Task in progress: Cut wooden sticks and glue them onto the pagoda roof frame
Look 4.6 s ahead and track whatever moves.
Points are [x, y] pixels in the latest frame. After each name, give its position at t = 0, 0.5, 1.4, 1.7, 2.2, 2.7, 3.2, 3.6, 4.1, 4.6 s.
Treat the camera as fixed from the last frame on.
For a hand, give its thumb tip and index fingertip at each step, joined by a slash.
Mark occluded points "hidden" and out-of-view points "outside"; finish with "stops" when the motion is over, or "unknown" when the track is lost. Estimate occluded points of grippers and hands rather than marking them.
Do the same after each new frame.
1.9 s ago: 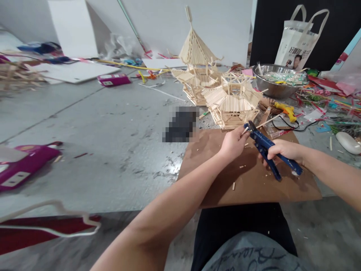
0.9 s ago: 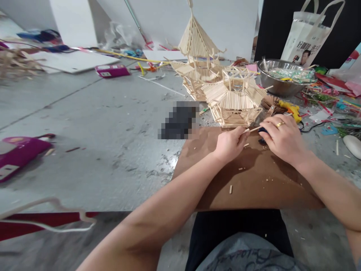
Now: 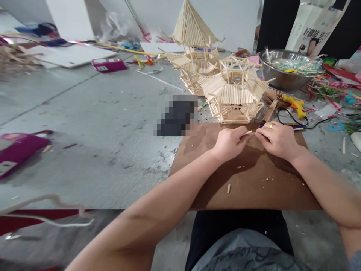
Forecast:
blue ratchet cutter: [294, 129] [294, 129] [281, 138] [277, 140] stops
short wooden stick: [248, 132] [248, 129] [242, 125] [249, 126] [261, 113] [221, 49] [229, 62] [233, 64] [219, 37] [235, 96]
left hand: [252, 135]/[242, 144] [252, 134]/[250, 139] [249, 129]/[248, 128] [252, 130]/[250, 131] [260, 117]/[258, 123] [215, 51]/[222, 56] [221, 62]/[232, 64] [223, 63]/[234, 65] [214, 33]/[223, 32] [229, 74]/[230, 69]
right hand: [256, 135]/[257, 138] [266, 123]/[264, 124] [286, 146]/[289, 145] [269, 132]/[267, 132] [265, 112]/[265, 118] [253, 69]/[253, 75] [246, 73]/[248, 80] [243, 74]/[245, 80] [251, 77]/[253, 85] [246, 106]/[249, 114]

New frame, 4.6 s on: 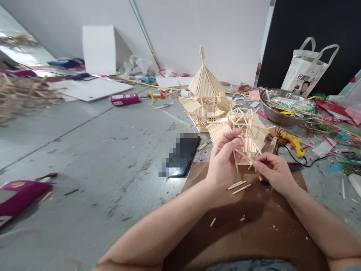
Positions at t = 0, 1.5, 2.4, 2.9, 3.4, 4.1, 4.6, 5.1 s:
short wooden stick: [244, 156] [238, 160] [249, 175] [247, 176] [246, 178] hidden hidden hidden
short wooden stick: [241, 189] [240, 191] [253, 176] [251, 177] [251, 179] [252, 179] [264, 145] [256, 117]
left hand: [239, 141]/[240, 135] [249, 161]/[252, 160] [251, 176]/[254, 170] [251, 180]/[254, 172] [249, 181]/[254, 174] [244, 181]/[247, 181] [246, 183]/[244, 185] [247, 154]/[246, 149]
right hand: [253, 164]/[255, 168] [246, 188]/[242, 185] [252, 180]/[252, 181] [249, 182]/[250, 185] [249, 183]/[250, 187] [255, 180]/[252, 182] [267, 146]/[265, 145] [258, 118]/[257, 116]

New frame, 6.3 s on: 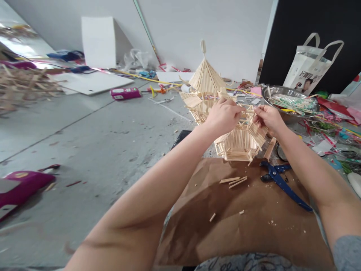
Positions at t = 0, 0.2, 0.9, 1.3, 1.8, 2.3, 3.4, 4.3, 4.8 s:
blue ratchet cutter: [280, 180] [280, 180] [280, 180] [280, 180] [280, 180] [280, 180] [280, 180] [282, 179] [281, 170]
short wooden stick: [252, 111] [252, 112] [252, 112] [252, 112] [255, 112] [255, 112] [267, 160] [251, 169] [244, 169]
left hand: [240, 112]/[245, 111] [239, 111]/[245, 111] [240, 112]/[245, 111] [238, 111]/[244, 111] [239, 111]/[244, 112] [239, 112]/[244, 112] [261, 165]/[260, 163] [255, 168]/[252, 171] [246, 165]/[247, 168]
right hand: [252, 106]/[255, 112] [255, 107]/[257, 112] [257, 113]/[255, 114] [257, 113]/[254, 114] [260, 115]/[256, 112] [260, 115]/[257, 112] [266, 163]/[263, 165] [277, 174]/[283, 171] [288, 181]/[289, 177]

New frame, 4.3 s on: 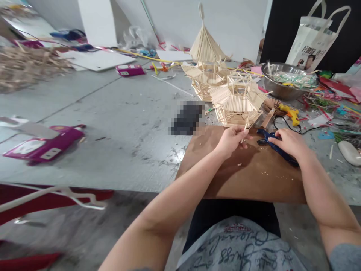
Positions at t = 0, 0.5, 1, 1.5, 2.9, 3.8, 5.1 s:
blue ratchet cutter: [275, 144] [274, 136] [276, 127] [275, 128] [259, 137] stops
short wooden stick: [245, 131] [239, 130] [246, 132] [251, 136] [244, 136] stops
left hand: [249, 130]/[247, 133] [242, 126]/[242, 129] [250, 133]/[247, 138] [256, 138]/[253, 145] [255, 138]/[249, 144] [252, 138]/[251, 139] [254, 140]/[244, 146]
right hand: [270, 140]/[276, 139] [279, 145]/[282, 143] [280, 139]/[273, 136] [271, 139]/[257, 129] [265, 147]/[261, 137] [265, 147]/[264, 138] [263, 148]/[260, 136]

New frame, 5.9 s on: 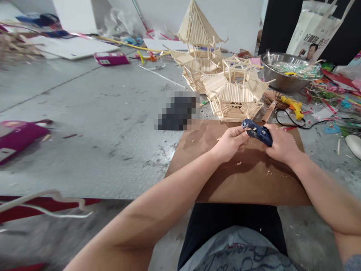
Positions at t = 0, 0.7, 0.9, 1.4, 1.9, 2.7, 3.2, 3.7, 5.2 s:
blue ratchet cutter: [259, 132] [260, 133] [260, 132] [268, 123] [265, 126] [272, 127] [274, 129] [270, 133] [267, 134]
short wooden stick: [247, 130] [246, 130] [246, 130] [245, 131] [241, 138] [252, 138] [255, 141] stops
left hand: [256, 132]/[248, 139] [255, 133]/[246, 141] [256, 132]/[251, 139] [250, 130]/[250, 134] [238, 139]/[235, 141] [256, 140]/[253, 145] [259, 146]/[258, 145] [258, 145]/[255, 146] [255, 146]/[254, 151]
right hand: [266, 144]/[262, 130] [265, 143]/[263, 133] [265, 143]/[265, 135] [271, 134]/[273, 124] [269, 135]/[270, 125] [263, 137]/[263, 132] [262, 138]/[261, 133] [260, 140]/[258, 136] [261, 142]/[259, 136]

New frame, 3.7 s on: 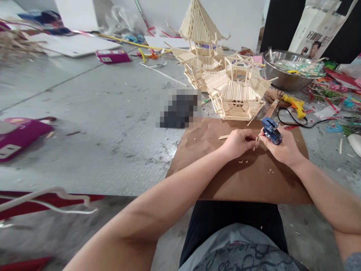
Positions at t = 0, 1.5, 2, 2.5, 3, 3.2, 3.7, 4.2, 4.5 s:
blue ratchet cutter: [272, 131] [269, 133] [264, 134] [264, 134] [264, 133] [269, 129] [292, 124] [268, 135] [272, 129]
short wooden stick: [256, 141] [258, 141] [257, 141] [257, 141] [258, 140] [258, 140] [255, 135] [252, 127] [256, 137]
left hand: [259, 144]/[257, 145] [257, 144]/[256, 150] [259, 145]/[259, 147] [257, 144]/[257, 147] [259, 145]/[260, 147] [259, 143]/[259, 145] [258, 133]/[259, 133] [260, 133]/[259, 134] [256, 141]/[259, 142]
right hand: [262, 139]/[260, 134] [263, 140]/[261, 135] [262, 142]/[258, 134] [262, 143]/[257, 134] [261, 142]/[258, 132] [264, 138]/[263, 132] [270, 130]/[271, 129] [261, 141]/[260, 133] [263, 137]/[263, 132]

